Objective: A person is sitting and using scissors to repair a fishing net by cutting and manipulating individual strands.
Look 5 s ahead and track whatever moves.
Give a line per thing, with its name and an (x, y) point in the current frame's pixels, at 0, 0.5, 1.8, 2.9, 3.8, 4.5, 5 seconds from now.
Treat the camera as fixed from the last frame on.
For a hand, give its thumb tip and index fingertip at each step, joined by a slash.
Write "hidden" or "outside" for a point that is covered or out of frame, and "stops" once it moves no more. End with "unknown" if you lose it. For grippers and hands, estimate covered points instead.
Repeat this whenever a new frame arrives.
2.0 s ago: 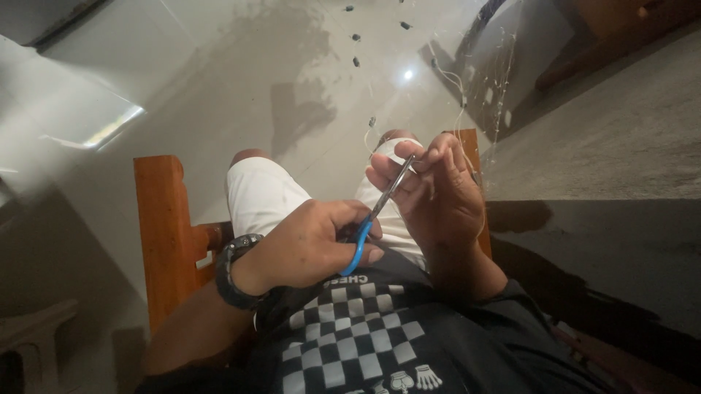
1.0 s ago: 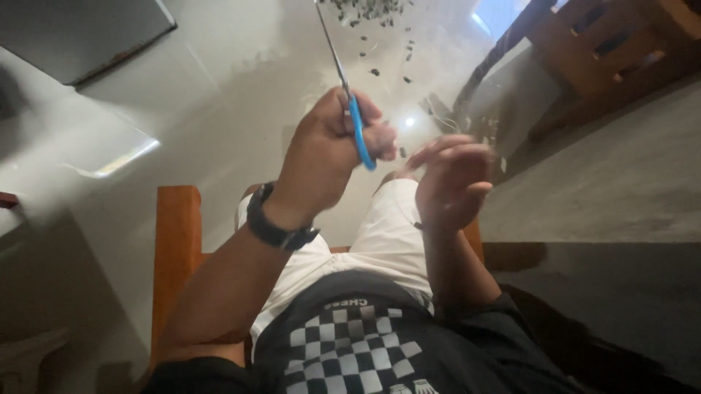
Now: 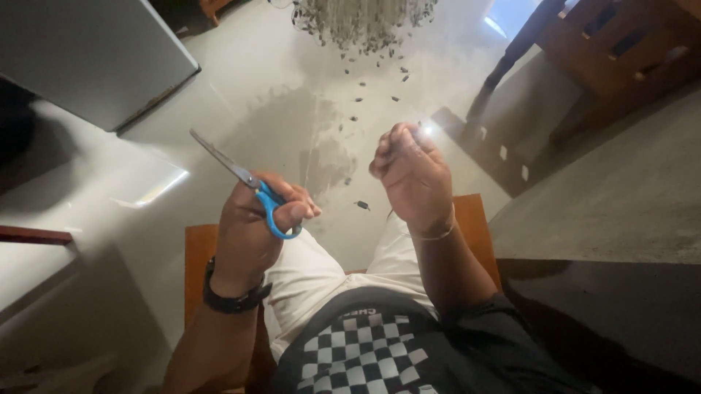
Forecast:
blue-handled scissors: (259, 186) (250, 193) (275, 181) (394, 184) (372, 210) (331, 148) (295, 123)
clear fishing net with weights: (367, 55) (359, 42) (351, 49) (369, 30) (374, 35) (370, 46) (369, 44)
left hand: (307, 207)/(290, 190) (304, 212)/(283, 198) (315, 199)/(303, 185) (393, 219)/(396, 206) (368, 244)/(376, 231) (350, 155)/(348, 151) (341, 139)/(324, 127)
right hand: (408, 137)/(395, 139) (361, 125)/(355, 123) (434, 154)/(426, 160) (463, 155)/(455, 160) (472, 155)/(458, 153) (404, 184)/(410, 179) (391, 196)/(391, 188)

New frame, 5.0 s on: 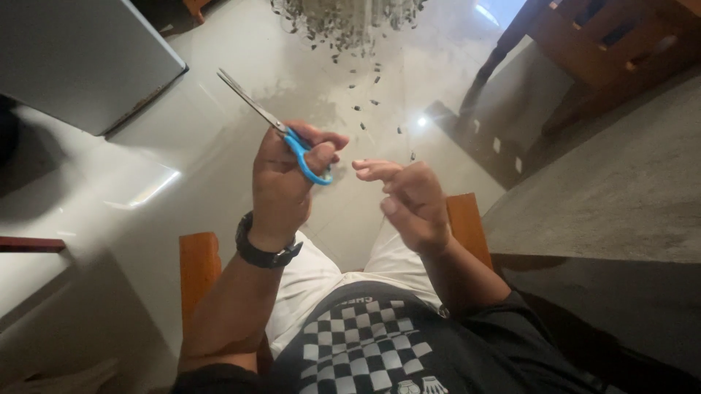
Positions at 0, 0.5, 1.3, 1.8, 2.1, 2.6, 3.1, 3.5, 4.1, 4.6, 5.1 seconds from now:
blue-handled scissors: (285, 131) (322, 123) (320, 129) (364, 134) (372, 155) (387, 210) (393, 200) (397, 193) (358, 187) (358, 187) (340, 164)
clear fishing net with weights: (357, 49) (355, 49) (350, 46) (366, 41) (369, 42) (368, 41) (366, 42) (363, 41) (366, 44) stops
left hand: (332, 146)/(315, 135) (368, 152)/(348, 130) (365, 157)/(346, 138) (391, 161)/(378, 136) (397, 185)/(390, 157) (384, 250)/(387, 231) (397, 236)/(396, 225) (396, 231)/(399, 224) (356, 210)/(362, 192) (352, 202)/(355, 175) (362, 181)/(355, 162)
right hand: (385, 202)/(384, 195) (418, 179)/(423, 165) (412, 154)/(403, 149) (442, 159)/(434, 151) (457, 170)/(442, 153) (470, 162)/(455, 161) (466, 161)/(458, 164) (465, 160)/(455, 162) (435, 155)/(429, 150) (432, 167)/(421, 139) (448, 155)/(438, 143)

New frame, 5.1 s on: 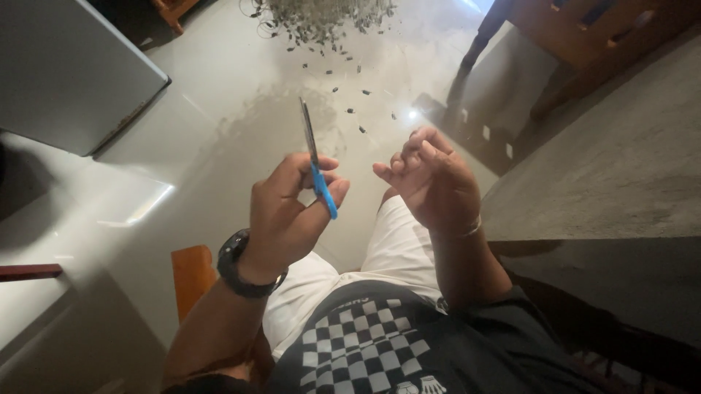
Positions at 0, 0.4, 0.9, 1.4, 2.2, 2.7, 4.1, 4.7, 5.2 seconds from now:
blue-handled scissors: (315, 166) (371, 162) (363, 174) (365, 174) (361, 170) (364, 165) (208, 192) (173, 206) (183, 205)
clear fishing net with weights: (331, 46) (337, 40) (344, 43) (340, 46) (345, 45) (347, 44) (345, 67) (315, 77) (315, 89)
left hand: (340, 182)/(331, 163) (359, 178)/(372, 150) (342, 194)/(365, 165) (344, 191)/(367, 160) (336, 187)/(358, 156) (337, 183)/(360, 152) (232, 208)/(227, 189) (201, 228)/(196, 211) (219, 226)/(208, 211)
right hand: (426, 148)/(415, 137) (429, 141)/(423, 132) (423, 152)/(420, 137) (424, 155)/(419, 145) (427, 155)/(420, 139) (425, 153)/(417, 139) (484, 126)/(484, 99) (459, 127)/(449, 121) (421, 135)/(414, 122)

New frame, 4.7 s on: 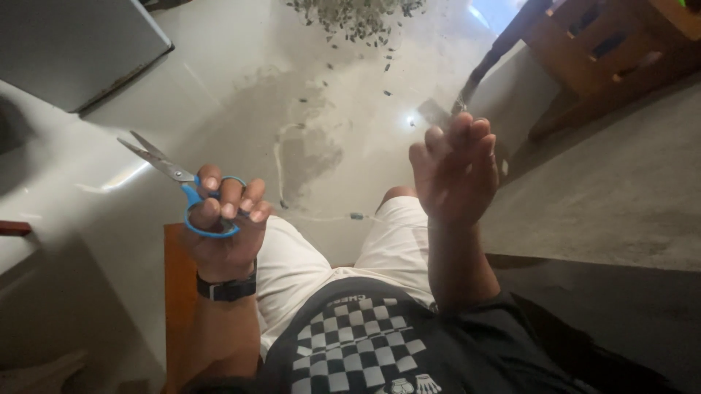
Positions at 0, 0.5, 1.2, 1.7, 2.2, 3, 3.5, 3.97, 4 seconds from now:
blue-handled scissors: (184, 178) (195, 179) (201, 182) (217, 182) (241, 177) (332, 196) (346, 196) (342, 193) (340, 193)
clear fishing net with weights: (356, 66) (352, 79) (345, 98) (351, 100) (356, 100) (370, 101) (371, 102) (377, 103) (378, 103)
left hand: (211, 205)/(207, 187) (230, 206)/(220, 188) (238, 212)/(228, 192) (254, 210)/(243, 192) (284, 202)/(268, 186) (328, 204)/(330, 177) (333, 209)/(340, 176) (331, 204)/(338, 176) (332, 203)/(338, 177)
right hand: (490, 138)/(485, 130) (448, 141)/(444, 126) (436, 170)/(422, 146) (412, 183)/(404, 174) (396, 204)/(384, 185) (394, 202)/(389, 182) (393, 202)/(397, 180) (389, 201)/(393, 181) (389, 201)/(390, 180)

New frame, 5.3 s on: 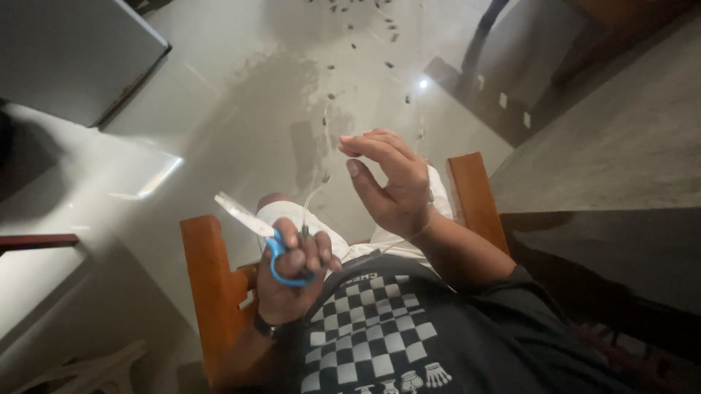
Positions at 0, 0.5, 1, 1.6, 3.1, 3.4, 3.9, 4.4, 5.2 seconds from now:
blue-handled scissors: (269, 233) (142, 350) (203, 220) (137, 216) (317, 196) (304, 181) (279, 179) (298, 177) (328, 142)
clear fishing net with weights: (372, 88) (338, 120) (361, 86) (430, 85) (418, 116) (426, 110) (420, 108) (423, 108) (435, 113)
left hand: (303, 254)/(294, 244) (276, 349)/(265, 328) (250, 217)/(245, 214) (259, 211)/(246, 208) (380, 199)/(350, 178) (365, 178)/(341, 171) (354, 176)/(323, 171) (356, 169)/(330, 166) (381, 146)/(352, 134)
right hand: (353, 160)/(343, 140) (341, 73)/(343, 62) (445, 102)/(345, 111) (518, 103)/(442, 178) (485, 131)/(377, 193) (496, 128)/(386, 187) (490, 125)/(392, 169) (485, 127)/(404, 158) (433, 158)/(410, 158)

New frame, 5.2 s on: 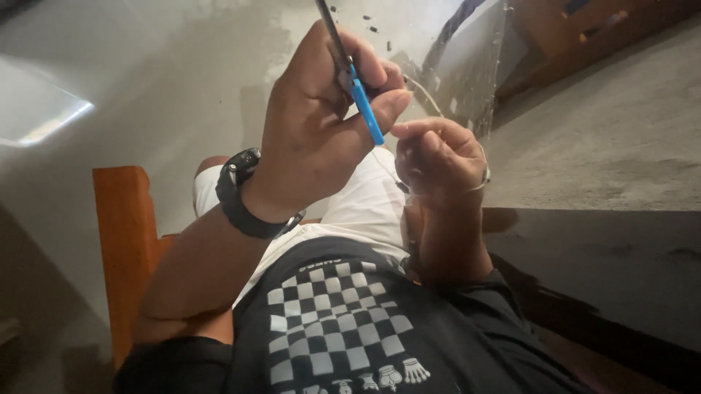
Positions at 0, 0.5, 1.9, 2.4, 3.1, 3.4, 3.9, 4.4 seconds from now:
blue-handled scissors: (352, 77) (363, 95) (369, 154) (379, 147) (280, 172) (130, 251) (178, 177) (178, 177)
clear fishing net with weights: (451, 77) (456, 81) (454, 78) (452, 79) (455, 62) (464, 40) (472, 13) (452, 1)
left hand: (399, 98)/(372, 76) (392, 130)/(367, 108) (352, 170)/(362, 148) (364, 162)/(379, 137) (280, 199)/(267, 168) (127, 273)/(123, 263) (307, 141)/(321, 152) (300, 63)/(317, 60)
right hand: (428, 131)/(402, 129) (421, 135)/(407, 130) (427, 132)/(415, 122) (423, 131)/(416, 123) (480, 117)/(442, 109) (495, 91)/(461, 90) (516, 77)/(485, 86) (518, 68)/(483, 49)

